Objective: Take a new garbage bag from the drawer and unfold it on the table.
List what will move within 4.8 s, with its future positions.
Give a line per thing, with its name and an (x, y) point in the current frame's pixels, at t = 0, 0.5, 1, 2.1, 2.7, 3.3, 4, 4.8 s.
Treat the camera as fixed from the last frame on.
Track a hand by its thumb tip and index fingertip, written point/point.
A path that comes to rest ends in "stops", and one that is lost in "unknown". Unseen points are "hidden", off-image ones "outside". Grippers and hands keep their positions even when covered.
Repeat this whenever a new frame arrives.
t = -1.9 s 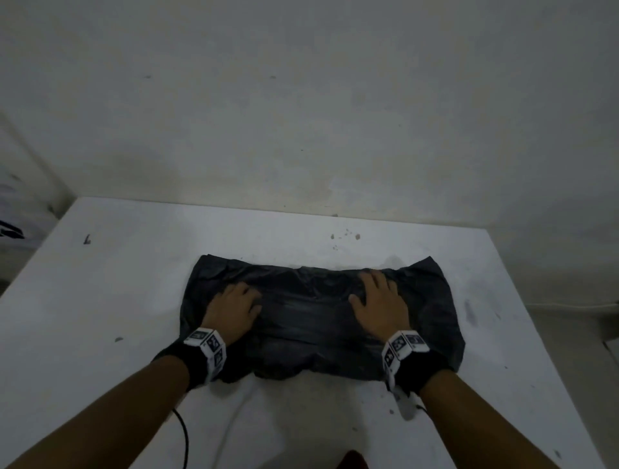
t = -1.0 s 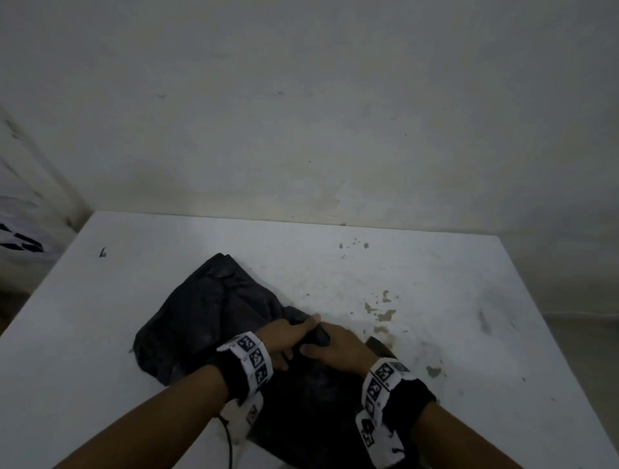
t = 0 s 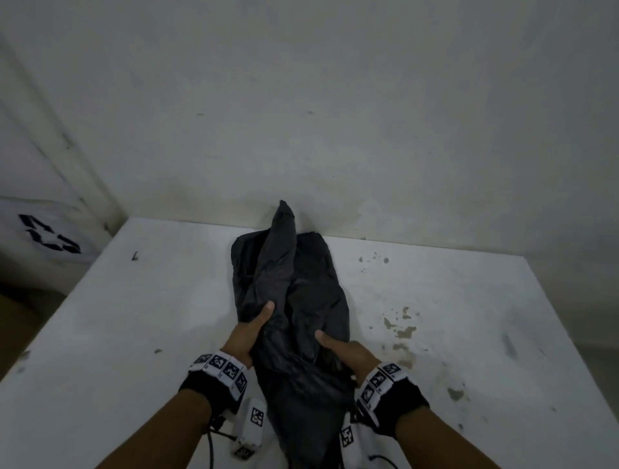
black garbage bag: (295, 334) (332, 315) (334, 322) (332, 344) (355, 340) (401, 355) (384, 362) (367, 367)
left hand: (275, 299)/(272, 309) (271, 280)/(260, 282) (248, 294)/(243, 316) (278, 371)/(268, 367) (433, 324)/(423, 338) (337, 278)/(312, 294) (367, 385)/(345, 338) (326, 370)/(312, 336)
right hand: (311, 331)/(326, 347) (389, 311)/(391, 313) (415, 325)/(418, 334) (387, 367)/(413, 360) (411, 339)/(400, 327) (487, 309)/(479, 318) (406, 388)/(399, 348) (433, 386)/(435, 354)

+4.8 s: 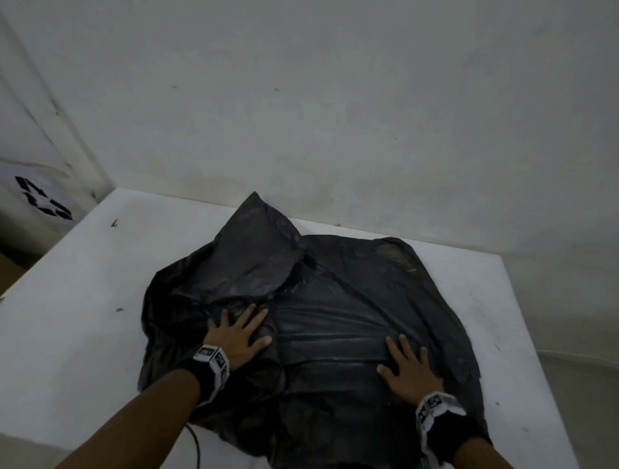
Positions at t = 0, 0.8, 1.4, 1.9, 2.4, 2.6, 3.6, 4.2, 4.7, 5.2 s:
black garbage bag: (314, 343) (278, 349) (272, 324) (232, 317) (220, 307) (219, 304) (292, 295) (313, 264) (328, 255) (328, 270)
left hand: (271, 340)/(265, 309) (268, 332)/(252, 304) (349, 326)/(343, 329) (349, 275)/(351, 292) (346, 250)/(353, 269) (348, 234)/(354, 250) (305, 207)/(330, 230) (308, 205)/(316, 223) (268, 183)/(282, 189) (311, 184)/(342, 214)
right hand: (377, 368)/(387, 339) (397, 367)/(424, 352) (454, 336)/(428, 354) (345, 302)/(351, 313) (344, 261)/(337, 284) (352, 249)/(341, 265) (397, 236)/(383, 249) (425, 172)/(402, 179) (497, 218)/(432, 208) (441, 209)/(400, 216)

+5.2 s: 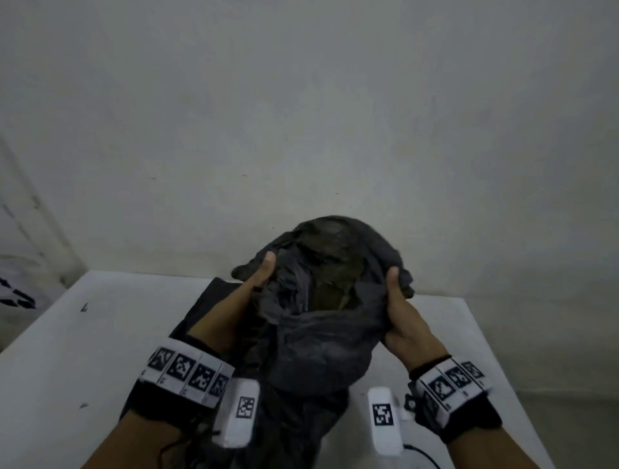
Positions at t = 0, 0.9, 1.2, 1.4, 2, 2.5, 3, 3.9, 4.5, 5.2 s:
black garbage bag: (300, 334) (324, 313) (318, 339) (309, 350) (312, 335) (316, 334) (340, 264) (271, 352) (312, 372) (429, 227)
left hand: (276, 257)/(306, 281) (264, 250)/(292, 251) (293, 277)/(315, 285) (298, 292)/(311, 313) (228, 285)/(267, 298) (298, 287)/(316, 295) (245, 196)/(261, 197) (228, 287)/(230, 252) (212, 311)/(220, 325) (251, 128)/(256, 109)
right hand: (390, 267)/(360, 275) (445, 296)/(403, 282) (427, 287)/(463, 283) (376, 296)/(418, 275) (410, 259)/(395, 283) (388, 258)/(366, 280) (494, 250)/(452, 243) (316, 365)/(316, 361) (355, 360)/(372, 335) outside

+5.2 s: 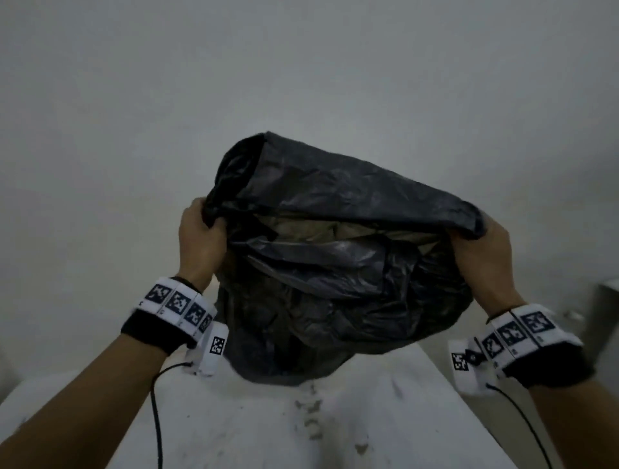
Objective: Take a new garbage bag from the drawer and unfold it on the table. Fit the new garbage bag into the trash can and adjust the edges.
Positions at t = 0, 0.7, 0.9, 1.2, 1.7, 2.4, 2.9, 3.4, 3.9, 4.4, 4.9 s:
black garbage bag: (334, 256) outside outside outside outside (552, 372) (515, 440) outside outside outside outside
left hand: (218, 217)/(219, 204) (483, 465)/(449, 455) outside/(541, 463) outside outside (512, 353)/(529, 373) (482, 428)/(470, 453) (464, 456)/(453, 467) (459, 452)/(444, 455) outside outside
right hand: (449, 221)/(451, 224) outside outside outside outside (538, 339)/(526, 349) (506, 412)/(488, 408) (492, 459)/(468, 444) (490, 440)/(478, 431) (491, 435)/(475, 419) (486, 435)/(468, 419)

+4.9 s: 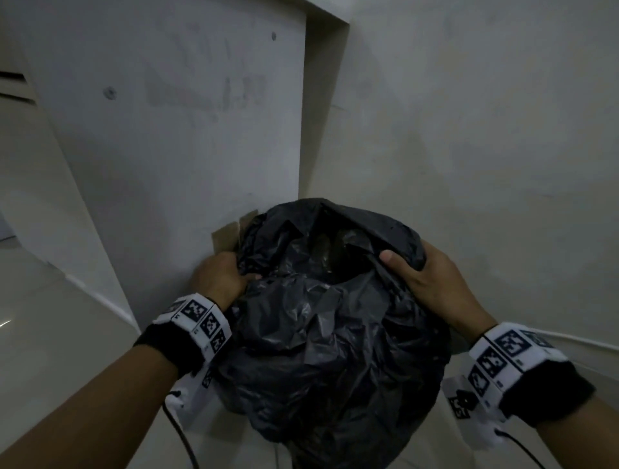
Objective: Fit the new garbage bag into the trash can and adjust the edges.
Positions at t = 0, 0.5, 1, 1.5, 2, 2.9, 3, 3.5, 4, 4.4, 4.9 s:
black garbage bag: (337, 327) (345, 276) (347, 340) (343, 337) (346, 335) (351, 329) (357, 332) (360, 314) (352, 292) (345, 292) (343, 297)
left hand: (262, 273)/(241, 274) (277, 183)/(272, 173) (292, 267)/(283, 259) (288, 265)/(274, 255) (288, 263)/(273, 250) (280, 293)/(264, 310) (280, 305)/(273, 324) (295, 322)/(309, 329) (273, 283)/(294, 288) (263, 285)/(282, 288) (254, 293)/(273, 297)
right hand: (385, 252)/(388, 239) (412, 234)/(413, 217) (366, 292)/(365, 277) (378, 292)/(411, 301) (394, 293)/(407, 288) (389, 263)/(417, 284) (398, 268)/(420, 290) (416, 312)/(413, 309) (445, 270)/(441, 288) (432, 296)/(431, 306) (429, 313)/(426, 334)

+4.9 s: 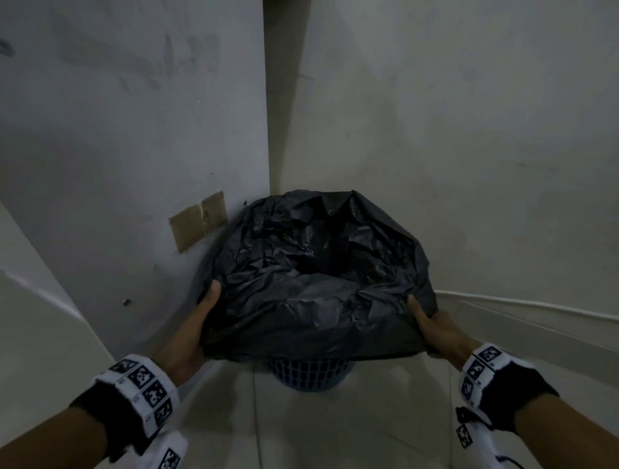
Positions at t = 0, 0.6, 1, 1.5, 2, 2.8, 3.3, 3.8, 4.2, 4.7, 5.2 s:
black garbage bag: (317, 278) (313, 289) (312, 296) (316, 291) (320, 294) (317, 285) (316, 272) (333, 269) (328, 277) (324, 272) (332, 267)
left hand: (220, 280)/(244, 283) (248, 296)/(241, 300) (253, 259)/(233, 243) (333, 326)/(304, 330) (299, 318)/(296, 284) (279, 289)/(286, 284) (337, 323)/(324, 278) (324, 316)/(313, 304) (304, 318)/(285, 317) (240, 301)/(258, 275) (309, 323)/(300, 305)
right hand: (406, 289)/(404, 311) (401, 267)/(412, 255) (401, 284)/(396, 306) (412, 275)/(418, 301) (390, 318)/(388, 331) (405, 259)/(394, 290) (417, 253)/(410, 268) (446, 241)/(404, 251) (400, 293)/(391, 317) (442, 268)/(402, 272) (439, 231)/(401, 238)

